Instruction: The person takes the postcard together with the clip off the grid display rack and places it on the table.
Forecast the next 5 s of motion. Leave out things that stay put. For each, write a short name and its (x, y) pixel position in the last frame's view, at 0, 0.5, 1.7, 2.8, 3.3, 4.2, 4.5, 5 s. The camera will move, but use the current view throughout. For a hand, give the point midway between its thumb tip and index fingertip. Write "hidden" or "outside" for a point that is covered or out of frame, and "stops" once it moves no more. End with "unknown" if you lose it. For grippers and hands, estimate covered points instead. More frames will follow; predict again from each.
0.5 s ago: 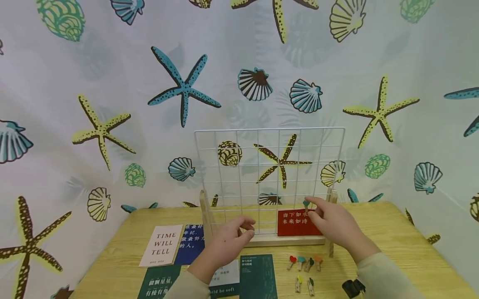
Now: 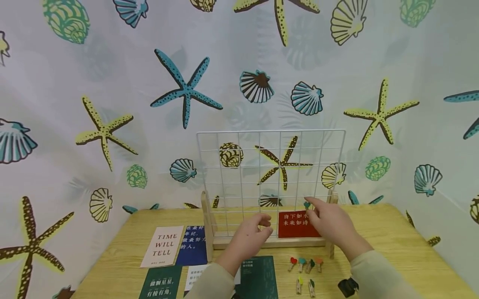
red postcard with Chinese text: (302, 224) (302, 224) (302, 225) (303, 227) (303, 227) (301, 229) (295, 232) (282, 238)
left hand: (258, 215) (263, 215) (266, 216) (265, 218) (266, 218) (263, 220) (259, 222) (245, 227)

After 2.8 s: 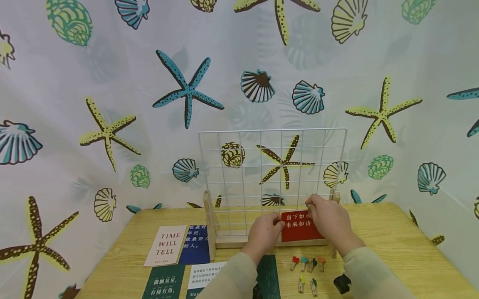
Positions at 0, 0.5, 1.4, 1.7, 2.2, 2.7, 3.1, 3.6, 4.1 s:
red postcard with Chinese text: (305, 226) (305, 226) (302, 228) (297, 232) (284, 237) (263, 242) (245, 243) (220, 244) (202, 272)
wooden clip with teal heart: (308, 206) (308, 206) (305, 207) (306, 210) (305, 213) (303, 216) (301, 221) (298, 226) (296, 235)
left hand: (267, 217) (267, 217) (265, 219) (261, 221) (247, 226) (227, 231) (211, 231) (187, 235) (171, 257)
right hand: (288, 200) (288, 200) (285, 197) (285, 200) (285, 201) (284, 204) (281, 209) (278, 214) (277, 222)

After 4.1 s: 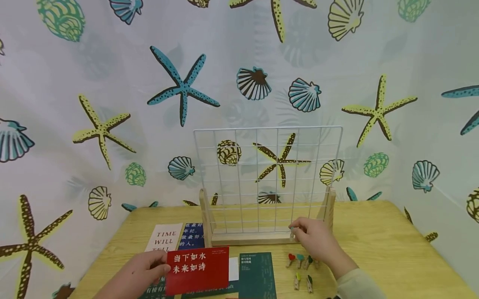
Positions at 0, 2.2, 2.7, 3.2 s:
wooden clip with teal heart: (292, 233) (283, 259) stops
right hand: (273, 220) (264, 244) (263, 240) unknown

